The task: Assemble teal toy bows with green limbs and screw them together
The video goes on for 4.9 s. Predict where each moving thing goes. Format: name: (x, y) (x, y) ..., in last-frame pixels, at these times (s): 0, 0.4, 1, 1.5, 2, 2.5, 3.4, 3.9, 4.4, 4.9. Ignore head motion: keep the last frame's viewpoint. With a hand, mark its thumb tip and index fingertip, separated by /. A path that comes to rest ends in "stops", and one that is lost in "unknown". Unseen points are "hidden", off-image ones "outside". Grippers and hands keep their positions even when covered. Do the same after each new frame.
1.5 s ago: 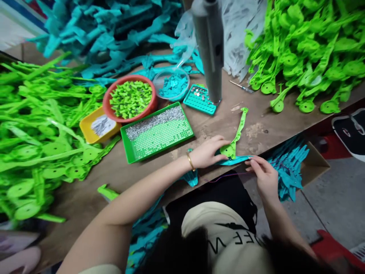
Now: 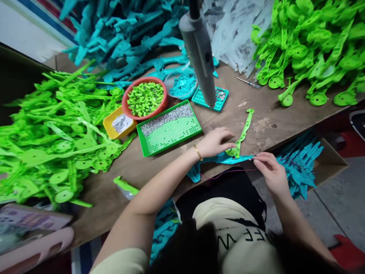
green limb inner half: (242, 135) (243, 134) (243, 134) (243, 134) (247, 123) (247, 123) (247, 124) (244, 129) stops
left hand: (237, 145)/(237, 137) (239, 93)/(241, 93) (244, 123)/(248, 124) (250, 135)/(251, 136) (244, 128)/(245, 128) (246, 132)/(246, 133) (244, 134)/(246, 130) (244, 129)/(248, 127) (241, 132)/(247, 122) (241, 134)/(247, 128)
right hand: (255, 161)/(253, 159) (257, 165)/(255, 162) (256, 162)/(253, 162) (259, 138)/(257, 132) (253, 121)/(253, 120) (251, 120)/(249, 120) (252, 130)/(246, 123) (249, 137)/(244, 133) (248, 132)/(244, 131) (247, 132)/(245, 133)

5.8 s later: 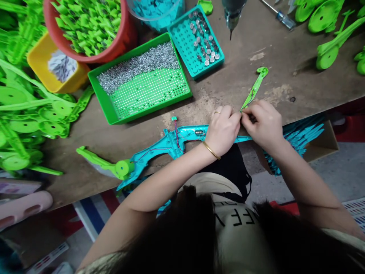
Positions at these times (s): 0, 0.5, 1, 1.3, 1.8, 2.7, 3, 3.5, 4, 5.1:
teal toy bow body with wires: (174, 141) (174, 141) (174, 141) (174, 141) (174, 141) (174, 141) (174, 141) (174, 141) (174, 141) (159, 145)
left hand: (239, 118)/(238, 119) (238, 119)/(239, 117) (237, 119)/(239, 116) (237, 120)/(239, 118) (240, 120)/(246, 105) (236, 121)/(232, 123) (233, 124)/(231, 126) (227, 124)/(227, 126) (220, 127)/(220, 129) (204, 130)/(205, 129)
right hand: (245, 113)/(242, 117) (242, 113)/(239, 108) (248, 105)/(244, 106) (247, 103)/(247, 104) (251, 104)/(246, 100) (242, 120)/(236, 118) (240, 121)/(236, 121) (236, 119)/(231, 118) (232, 121)/(232, 118) (218, 139)/(215, 130)

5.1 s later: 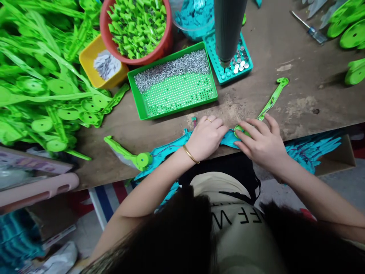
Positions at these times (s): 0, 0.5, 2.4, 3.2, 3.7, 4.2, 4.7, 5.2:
green limb inner half: (266, 107) (264, 111) (261, 112) (261, 112) (261, 110) (258, 112) stops
translucent plastic blade insert: hidden hidden (323, 117) (275, 111) (269, 112) (264, 116) stops
left hand: (226, 132)/(226, 131) (217, 134)/(222, 137) (257, 152)/(241, 121) (259, 152)/(240, 122) (256, 153)/(251, 125) (253, 150)/(249, 127) (253, 150)/(255, 129) (256, 152)/(255, 128)
right hand: (238, 142)/(236, 133) (227, 141)/(225, 137) outside (262, 118)/(264, 117) (257, 121)/(272, 129) (276, 82)/(281, 81) (276, 82)/(277, 79) (333, 74)/(356, 50)

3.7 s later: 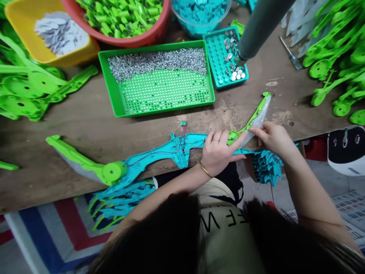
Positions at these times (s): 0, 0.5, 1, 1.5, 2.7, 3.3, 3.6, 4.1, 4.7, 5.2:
translucent plastic blade insert: (258, 122) (253, 125) (254, 126) (257, 125) hidden (262, 124) (262, 124) (258, 127) (260, 130) hidden
green limb cover half: hidden (341, 83) (341, 83) (332, 85) (260, 121) (251, 124) (254, 122) (253, 122) (256, 122) (279, 121)
left hand: (247, 159)/(243, 132) (244, 157)/(241, 134) (244, 156)/(246, 136) (246, 158)/(247, 136) (235, 150)/(233, 135) (228, 156)/(222, 140) (236, 160)/(236, 142) (236, 153)/(242, 143) (233, 154)/(242, 145) (272, 131)/(264, 132)
right hand: (248, 129)/(259, 137) (264, 96)/(268, 96) (265, 96)/(265, 94) (304, 97)/(318, 82) (239, 153)/(238, 127) (234, 153)/(235, 125) (234, 151)/(235, 125) (265, 98)/(266, 89) (266, 99)/(270, 96) (290, 113)/(291, 99)

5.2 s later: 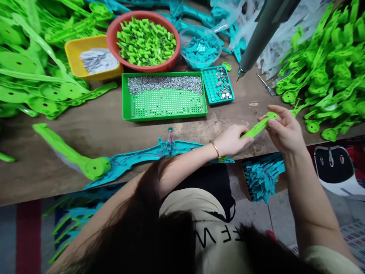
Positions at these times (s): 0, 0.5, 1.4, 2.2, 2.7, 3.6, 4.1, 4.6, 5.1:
teal toy bow body with wires: (168, 150) (169, 147) (166, 146) (168, 138) (169, 138) (172, 150) (175, 142) stops
translucent plastic blade insert: hidden hidden hidden hidden (252, 142) (215, 152) (216, 141) (207, 134) (209, 134)
green limb cover half: (257, 129) (254, 131) (268, 137) (269, 135) (247, 134) (223, 142) (225, 133) stops
left hand: (254, 138)/(248, 140) (244, 144)/(238, 146) (230, 154)/(223, 147) (229, 151)/(222, 147) (228, 149)/(221, 144) (140, 163)/(144, 152) (178, 147)/(184, 142) (180, 147)/(178, 138) (180, 147)/(186, 146)
right hand: (264, 122)/(265, 113) (248, 131)/(248, 130) (235, 150)/(240, 145) (221, 160)/(222, 153) (275, 103)/(263, 111) (190, 132)/(195, 129) (186, 130)/(183, 128) (185, 130)/(178, 129) (182, 138)/(179, 138)

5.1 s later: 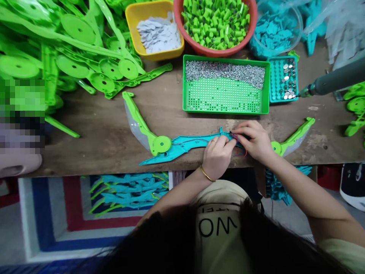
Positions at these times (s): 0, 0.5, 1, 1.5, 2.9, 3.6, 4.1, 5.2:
right hand: (236, 134)/(231, 134) (237, 138)/(230, 135) (240, 140)/(238, 137) (238, 148)/(236, 141) (248, 144)/(245, 141) (246, 144)/(245, 142) (242, 141)/(239, 138) (247, 151)/(246, 147)

